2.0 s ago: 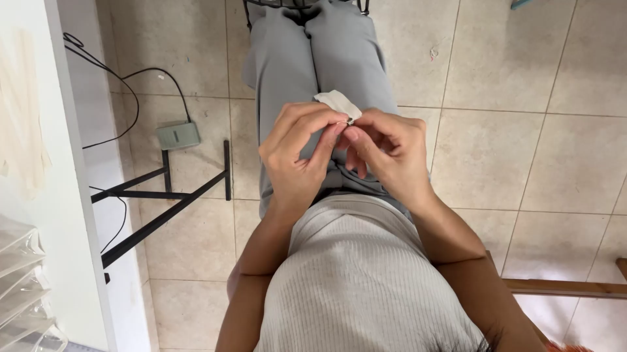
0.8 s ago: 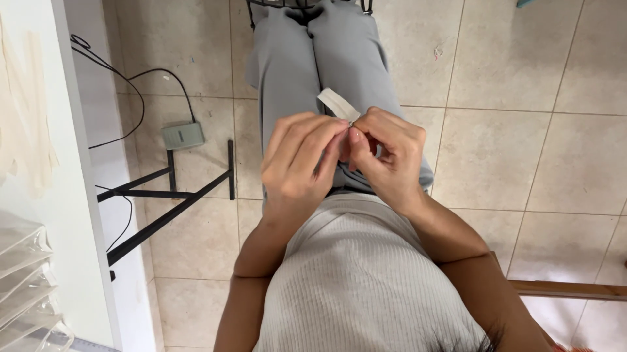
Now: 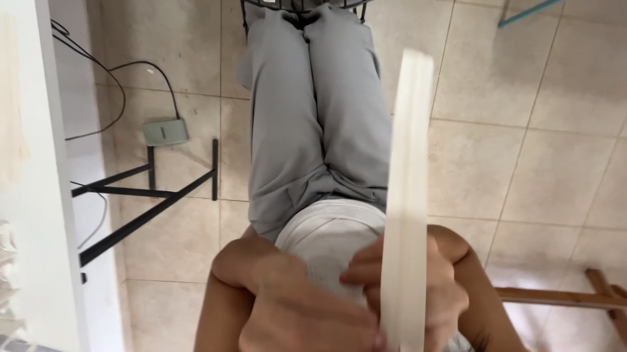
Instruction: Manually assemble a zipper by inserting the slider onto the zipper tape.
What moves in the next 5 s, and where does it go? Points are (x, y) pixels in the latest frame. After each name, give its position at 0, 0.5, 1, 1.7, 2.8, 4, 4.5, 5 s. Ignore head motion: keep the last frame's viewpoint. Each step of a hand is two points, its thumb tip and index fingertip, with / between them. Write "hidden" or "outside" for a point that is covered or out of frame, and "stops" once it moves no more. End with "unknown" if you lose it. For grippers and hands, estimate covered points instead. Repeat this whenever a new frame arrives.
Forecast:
cream zipper tape: (408, 210) (427, 301) (430, 275) (370, 106) (346, 133) (353, 139) (329, 134) (324, 153)
small metal zipper slider: hidden hidden hidden (373, 108) (401, 107) (379, 119) (362, 129) (359, 131)
left hand: (358, 262)/(353, 273) (353, 328)/(341, 321) (356, 301)/(349, 313) (372, 127)/(380, 90) (350, 128)/(352, 121) (355, 142)/(354, 136) (340, 132)/(335, 124) (352, 131)/(351, 124)
right hand: (364, 307)/(375, 298) (372, 321)/(400, 320) (374, 299)/(391, 301) (385, 111)/(375, 135) (393, 116)/(385, 120) (377, 124)/(376, 120) (366, 127)/(366, 130) (360, 133)/(361, 133)

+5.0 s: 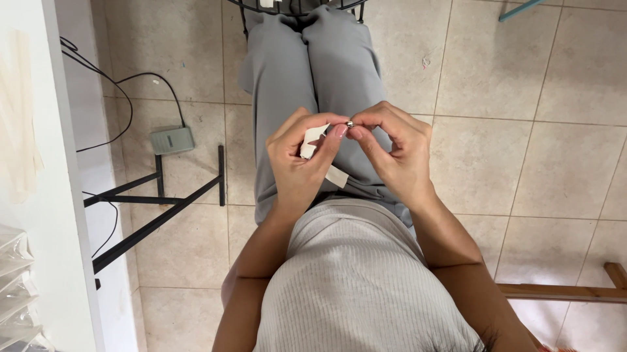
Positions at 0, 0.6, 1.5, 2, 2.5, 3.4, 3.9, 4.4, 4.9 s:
cream zipper tape: (315, 149) (315, 163) (292, 54) (306, 14) outside (316, 7) (316, 8) (317, 9) outside
left hand: (342, 125)/(341, 117) (340, 127)/(345, 121) (293, 39)/(308, 10) outside outside (300, 1)/outside (300, 4)/outside (300, 7)/(322, 0) outside

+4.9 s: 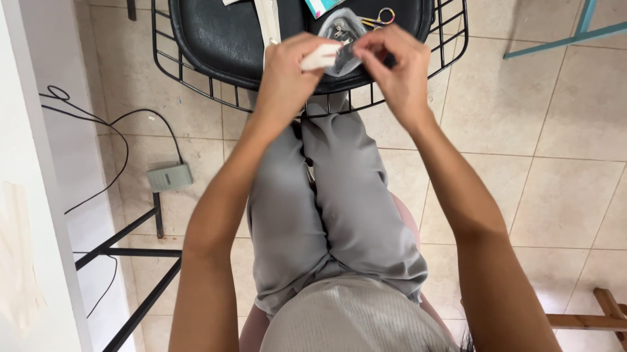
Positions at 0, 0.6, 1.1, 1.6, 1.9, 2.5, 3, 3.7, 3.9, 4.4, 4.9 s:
cream zipper tape: (315, 59) (321, 229) (326, 287) (332, 303) outside (348, 320) (352, 318) (359, 305) (362, 307) (358, 304) (365, 304)
small metal zipper slider: (351, 47) (368, 198) (372, 278) (373, 276) (373, 291) (382, 289) (375, 286) (370, 294) (371, 300) stops
left hand: (326, 63)/(337, 42) (357, 208)/(353, 196) (366, 275)/(368, 267) (368, 319)/(361, 273) outside/(358, 331) (357, 311)/(348, 316) (355, 306)/(347, 318) (354, 307)/(349, 321) (354, 308)/(349, 321) (362, 300)/(357, 302) (365, 300)/(358, 306)
right hand: (357, 49)/(360, 44) (377, 196)/(382, 187) (374, 275)/(386, 290) (376, 268)/(384, 278) (377, 289)/(386, 291) (385, 288)/(399, 290) (379, 286)/(394, 291) (373, 292)/(382, 298) (373, 296)/(380, 302) (372, 297)/(382, 302) (370, 289)/(388, 304)

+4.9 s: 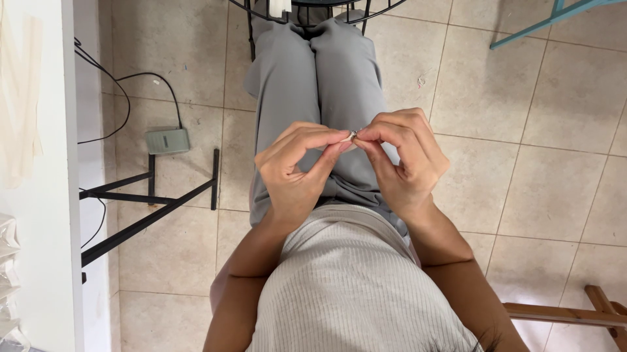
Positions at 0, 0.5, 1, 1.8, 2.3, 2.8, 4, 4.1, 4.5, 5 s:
cream zipper tape: (348, 140) (331, 113) (347, 138) (352, 134) (342, 128) (354, 142) (348, 139) (353, 150) (350, 135) (332, 126)
small metal zipper slider: (353, 135) (330, 131) (354, 140) (354, 146) (348, 143) (353, 147) (353, 156) (355, 155) (353, 149) (350, 141)
left hand: (348, 140)/(341, 135) (333, 134)/(331, 126) (349, 142)/(346, 132) (348, 146)/(348, 143) (344, 144)/(337, 139) (346, 145)/(346, 137) (349, 148)/(349, 144) (349, 146)/(349, 140) (342, 135)/(342, 132) (340, 136)/(339, 133)
right hand: (354, 133)/(369, 130) (350, 173)/(362, 155) (362, 138)/(366, 134) (361, 151)/(363, 141) (353, 140)/(359, 135) (357, 144)/(363, 141) (358, 148)/(363, 141) (358, 145)/(363, 139) (346, 154)/(356, 142) (351, 145)/(342, 149)

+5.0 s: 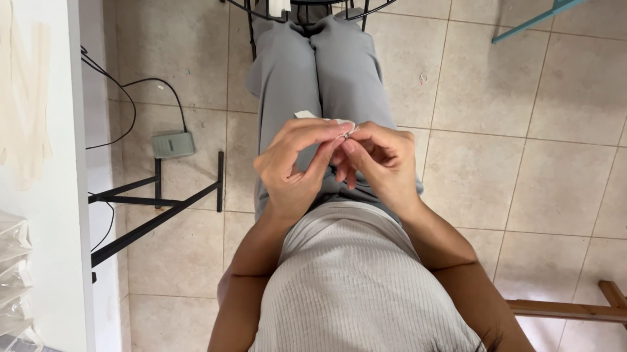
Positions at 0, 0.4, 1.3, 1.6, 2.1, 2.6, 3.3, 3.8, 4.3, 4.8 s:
cream zipper tape: (328, 121) (387, 225) (402, 275) (394, 267) (359, 165) (341, 128) (336, 132) (346, 144) (350, 148) (344, 153)
small metal zipper slider: (347, 136) hidden hidden hidden hidden (339, 132) (335, 130) (346, 137) (346, 152) (345, 152)
left hand: (336, 131)/(335, 127) (391, 224)/(389, 235) (379, 288)/(369, 305) (382, 288)/(378, 296) (315, 251)/(322, 254) (332, 132)/(330, 130) (327, 123)/(328, 119) (340, 133)/(338, 127) (343, 139)/(345, 135) (340, 142)/(340, 139)
right hand: (349, 141)/(339, 145) (357, 259)/(361, 253) (393, 315)/(397, 332) (379, 332)/(388, 327) (364, 198)/(368, 206) (341, 135)/(343, 157) (351, 132)/(348, 144) (350, 131)/(355, 127) (349, 143)/(355, 138) (351, 152)/(354, 145)

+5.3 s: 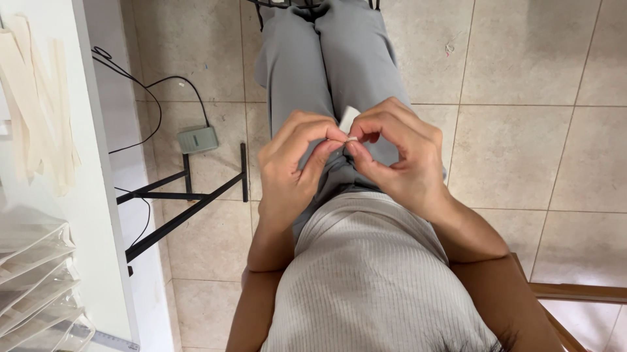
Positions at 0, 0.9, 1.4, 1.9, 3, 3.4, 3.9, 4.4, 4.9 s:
cream zipper tape: (349, 121) (353, 136) (346, 130) (345, 121) (360, 120) (352, 117) (343, 117) (350, 114) (402, 112)
small metal zipper slider: (347, 149) (349, 137) (342, 136) (351, 137) (355, 127) (349, 124) (343, 119) (345, 122) (390, 122)
left hand: (339, 135)/(339, 133) (343, 137)/(340, 132) (336, 132)/(334, 126) (347, 132)/(342, 130) (344, 129)/(342, 125) (341, 117)/(341, 120) (334, 122)/(331, 115) (340, 126)/(337, 117) (371, 121)/(378, 111)
right hand: (348, 144)/(355, 137) (352, 134)/(361, 131) (351, 134)/(364, 125) (347, 141)/(351, 128) (355, 132)/(350, 144) (355, 125)/(356, 142) (349, 124)/(356, 116) (347, 124)/(361, 119) (387, 122)/(399, 123)

